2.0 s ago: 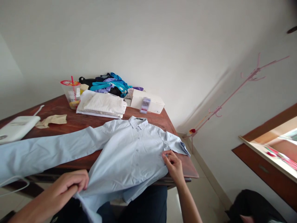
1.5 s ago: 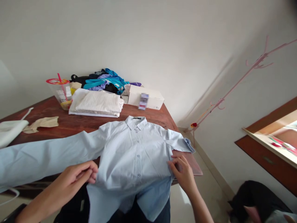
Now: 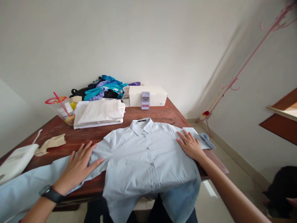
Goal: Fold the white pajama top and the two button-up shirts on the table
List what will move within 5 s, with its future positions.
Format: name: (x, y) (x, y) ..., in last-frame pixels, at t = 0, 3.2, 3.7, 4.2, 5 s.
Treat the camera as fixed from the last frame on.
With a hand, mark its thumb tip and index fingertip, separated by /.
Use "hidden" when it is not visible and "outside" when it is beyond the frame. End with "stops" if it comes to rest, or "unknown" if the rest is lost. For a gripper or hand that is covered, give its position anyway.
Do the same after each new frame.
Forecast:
left hand: (99, 159)/(96, 145) (100, 157)/(98, 146) (99, 158)/(98, 146) (99, 158)/(98, 146) (92, 153)/(91, 143)

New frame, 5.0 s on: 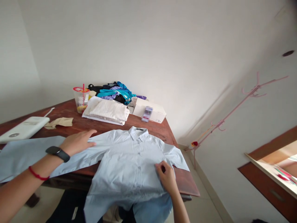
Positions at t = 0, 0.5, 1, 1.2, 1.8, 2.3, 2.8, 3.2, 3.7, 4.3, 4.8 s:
left hand: (94, 141)/(95, 132) (66, 154)/(72, 138) (78, 142)/(91, 131) (94, 140)/(107, 129) (133, 144)/(134, 137) (122, 136)/(129, 130) (115, 139)/(118, 135) (110, 143)/(114, 134) (113, 131)/(111, 134) (125, 137)/(125, 136) (126, 131)/(123, 130)
right hand: (157, 164)/(160, 171) (157, 164)/(161, 171) (157, 164)/(161, 171) (156, 164)/(160, 171) (142, 171)/(142, 165) (130, 173)/(133, 157) (140, 151)/(139, 152) (155, 132)/(155, 130) (164, 157)/(165, 158) (191, 143)/(190, 148) (183, 149)/(188, 156)

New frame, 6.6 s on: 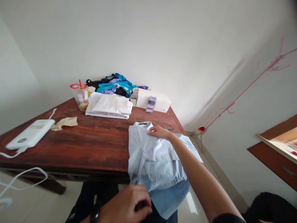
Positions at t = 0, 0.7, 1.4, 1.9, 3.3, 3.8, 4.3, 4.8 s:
light blue button-up shirt: (151, 162) (152, 158) (150, 149) (150, 150) (153, 157) (154, 156) stops
left hand: (148, 204)/(150, 204) (138, 129)/(137, 124) (142, 112)/(142, 111) (141, 165)/(135, 160) (134, 167)/(133, 168) (148, 143)/(148, 140) (150, 143)/(146, 140) (150, 137)/(146, 140)
right hand: (146, 133)/(151, 136) (155, 143)/(158, 144) (156, 126)/(159, 129) (164, 129)/(166, 130) (146, 161)/(144, 151) (147, 167)/(147, 168) (144, 165)/(146, 165) (145, 164)/(145, 165)

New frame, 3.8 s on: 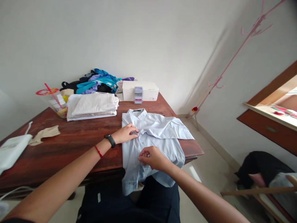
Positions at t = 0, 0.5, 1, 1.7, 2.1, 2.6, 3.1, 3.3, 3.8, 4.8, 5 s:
left hand: (138, 136)/(139, 133) (141, 135)/(137, 133) (139, 129)/(135, 133) (140, 127)/(136, 133) (143, 128)/(140, 127) (134, 140)/(141, 142) (138, 140)/(139, 139) (138, 136)/(139, 138) (137, 139)/(138, 138) (137, 139)/(139, 135) (138, 141)/(138, 135)
right hand: (139, 159)/(140, 159) (137, 157)/(139, 157) (138, 156)/(138, 157) (137, 150)/(139, 152) (139, 151)/(141, 150) (139, 152)/(139, 150) (136, 149)/(140, 150) (136, 150)/(139, 150) (138, 151)/(139, 151) (138, 180)/(144, 185) (143, 184)/(147, 191)

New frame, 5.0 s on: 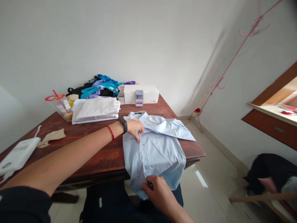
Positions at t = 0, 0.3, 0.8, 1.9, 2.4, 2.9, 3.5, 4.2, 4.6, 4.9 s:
light blue button-up shirt: (147, 150) (147, 150) (147, 150) (149, 148) (148, 148) (145, 148) (148, 146) stops
left hand: (138, 143)/(139, 137) (140, 148)/(139, 137) (140, 139)/(141, 137) (144, 139)/(143, 134) (143, 140)/(148, 131) (140, 157)/(140, 144) (137, 121)/(136, 119) (132, 116)/(132, 118) (129, 113)/(129, 116) (134, 115)/(133, 113)
right hand: (143, 186)/(148, 193) (143, 187)/(145, 194) (145, 184)/(145, 188) (148, 183)/(149, 183) (150, 188)/(152, 189) (151, 138)/(152, 134) (161, 126)/(163, 126) (170, 117)/(172, 119) (172, 119)/(175, 121) (168, 117)/(171, 119)

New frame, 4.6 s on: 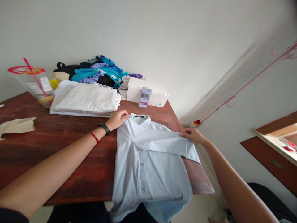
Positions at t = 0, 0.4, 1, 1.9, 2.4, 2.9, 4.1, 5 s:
left hand: (130, 115)/(128, 118) (135, 119)/(135, 115) (136, 123)/(133, 123) (135, 179)/(139, 144) (131, 127)/(133, 118) (130, 120)/(130, 119) (128, 110)/(132, 115) (133, 123)/(133, 115)
right hand: (180, 134)/(182, 136) (176, 130)/(177, 132) unknown

